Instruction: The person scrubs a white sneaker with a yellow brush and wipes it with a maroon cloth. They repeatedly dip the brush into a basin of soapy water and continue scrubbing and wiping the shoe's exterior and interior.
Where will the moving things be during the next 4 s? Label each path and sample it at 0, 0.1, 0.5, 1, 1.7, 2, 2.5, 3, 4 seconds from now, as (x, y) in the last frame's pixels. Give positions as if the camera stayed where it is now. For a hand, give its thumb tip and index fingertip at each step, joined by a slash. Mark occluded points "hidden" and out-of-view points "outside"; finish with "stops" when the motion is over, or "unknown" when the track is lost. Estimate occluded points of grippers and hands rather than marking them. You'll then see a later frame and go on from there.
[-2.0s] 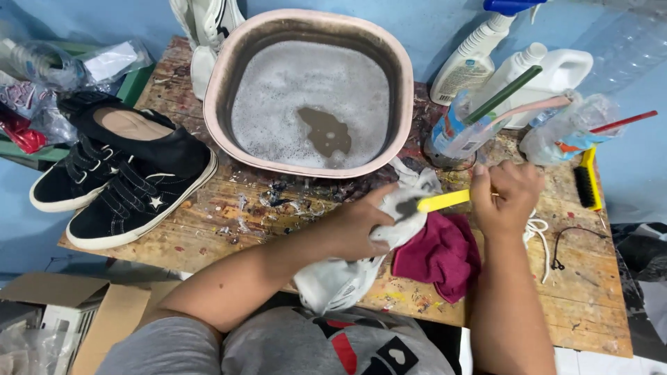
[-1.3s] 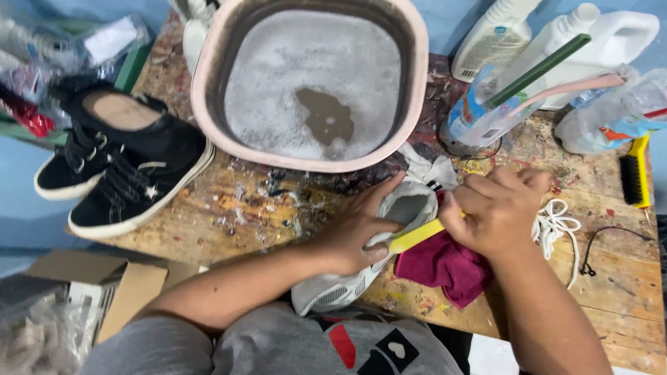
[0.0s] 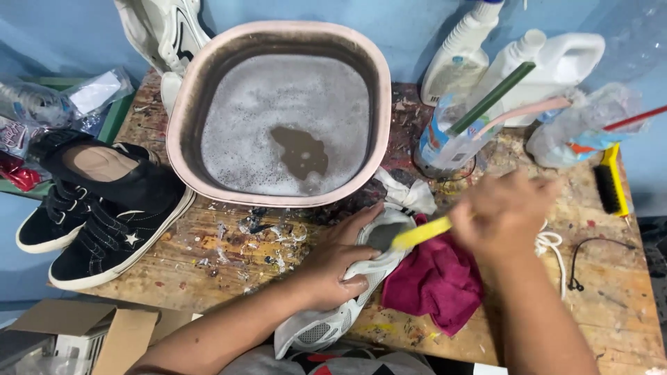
white sneaker with black trim: (351, 279) (351, 278) (353, 278) (354, 273) (360, 289) (361, 287) (364, 289) (361, 288) hidden
yellow toothbrush: (427, 230) (402, 254) (445, 203) (449, 225) (448, 237) (438, 241) (454, 225) (461, 213) (471, 201)
left hand: (364, 283)/(381, 268) (365, 284)/(381, 267) (365, 281)/(375, 274) (408, 283)/(390, 240) (408, 293)/(415, 244) (406, 287)/(415, 247) (403, 286)/(419, 244) (397, 286)/(415, 244) (397, 294)/(406, 251)
right hand: (475, 195)/(473, 212) (460, 208)/(455, 224) (487, 184)/(488, 202) (486, 187)/(490, 214) (477, 192)/(476, 205) (464, 192)/(472, 204) (483, 186)/(491, 202) (485, 185)/(489, 195) (523, 175)/(526, 197)

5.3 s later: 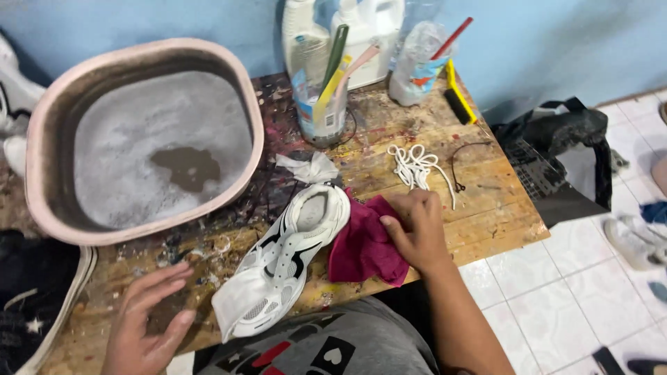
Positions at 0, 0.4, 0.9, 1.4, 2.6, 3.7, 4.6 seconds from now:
white sneaker with black trim: (283, 262) (283, 262) (283, 262) (284, 262) (281, 254) (284, 243) (284, 243)
maroon cloth: (367, 243) (385, 221) (306, 330) (329, 172) (303, 204) (453, 189) (325, 202)
left hand: (190, 312)/(182, 280) (189, 305)/(192, 266) (322, 253)/(315, 253) (274, 269)/(273, 233) (263, 225)/(276, 207) (291, 267)/(292, 232) (330, 256)/(322, 253)
right hand: (386, 218)/(393, 193) (402, 211)/(401, 200) (333, 328)/(319, 289) (324, 201)/(332, 165) (305, 253)/(302, 215) (499, 209)/(501, 166) (345, 197)/(347, 203)

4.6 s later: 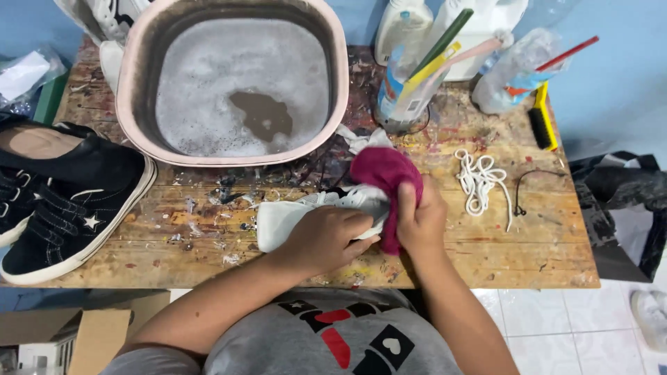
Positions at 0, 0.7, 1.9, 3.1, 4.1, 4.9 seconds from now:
white sneaker with black trim: (331, 210) (321, 210) (341, 229) (326, 217) (325, 224) (327, 216)
maroon cloth: (388, 182) (371, 183) (458, 220) (411, 239) stops
green brush: (435, 52) (435, 52) (435, 52) (427, 55) (419, 62) (437, 66)
left hand: (376, 236)/(368, 232) (363, 233)/(363, 221) (348, 193)/(349, 203) (329, 190)/(328, 171) (324, 192)/(326, 171) (321, 188)/(316, 159)
right hand: (405, 184)/(403, 191) (389, 175)/(400, 192) (464, 232)/(456, 222) (448, 39)/(454, 44) (436, 37)/(429, 37) (490, 85)/(488, 81)

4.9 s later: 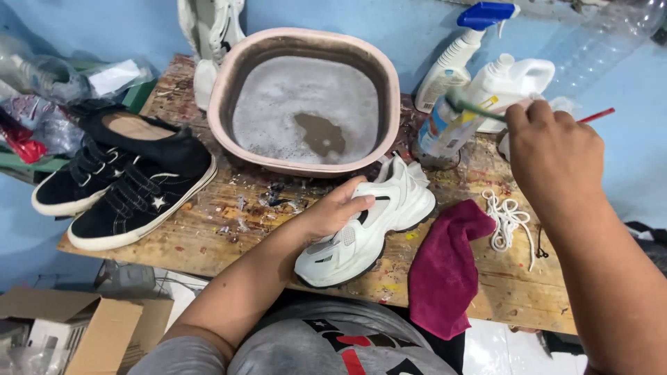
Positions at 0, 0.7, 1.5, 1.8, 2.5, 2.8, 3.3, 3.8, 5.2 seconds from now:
white sneaker with black trim: (368, 227) (371, 216) (372, 219) (372, 211) (377, 217) (378, 214) (377, 218) (372, 216) (388, 213)
green brush: (482, 110) (487, 173) (435, 208) (430, 217) (384, 247) (378, 264) (450, 207) (423, 227) (476, 92)
left hand: (370, 198)/(363, 176) (375, 195)/(369, 197) (369, 178)/(374, 186) (367, 174)/(371, 189) (369, 180)/(374, 196) (368, 179)/(372, 193) (369, 176)/(373, 191) (358, 183)/(371, 184) (373, 175)/(392, 182)
right hand: (529, 129)/(528, 125) (504, 187)/(524, 202) (475, 201)/(478, 224) (472, 203)/(474, 224) (451, 221)/(448, 240) (450, 241)/(456, 262) (492, 214)/(495, 235) (465, 226)/(466, 245) (500, 141)/(520, 115)

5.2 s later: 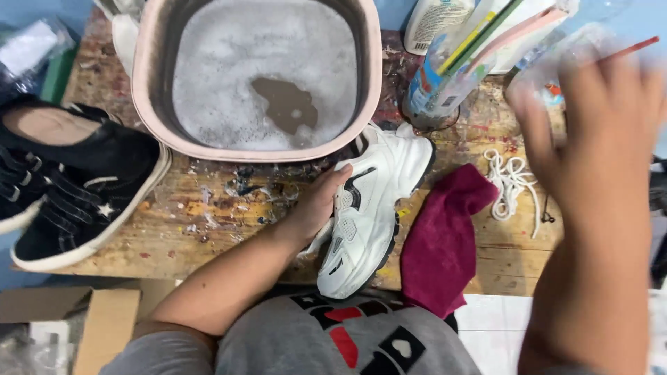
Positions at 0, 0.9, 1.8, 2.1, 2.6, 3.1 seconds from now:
white sneaker with black trim: (370, 208) (360, 236) (380, 223) (376, 223) (366, 232) (364, 235)
maroon cloth: (443, 240) (391, 173) (433, 246) (445, 242) (363, 237) (375, 224)
left hand: (350, 166)/(375, 169) (344, 174)/(350, 163) (353, 181)/(361, 168) (346, 180)/(370, 168) (353, 178)/(369, 179) (353, 172)/(366, 178)
right hand: (507, 116)/(535, 81) (395, 210)/(386, 194) (463, 244)/(454, 220) (475, 241)/(479, 213) (377, 246)/(372, 239) (382, 246)/(380, 235)

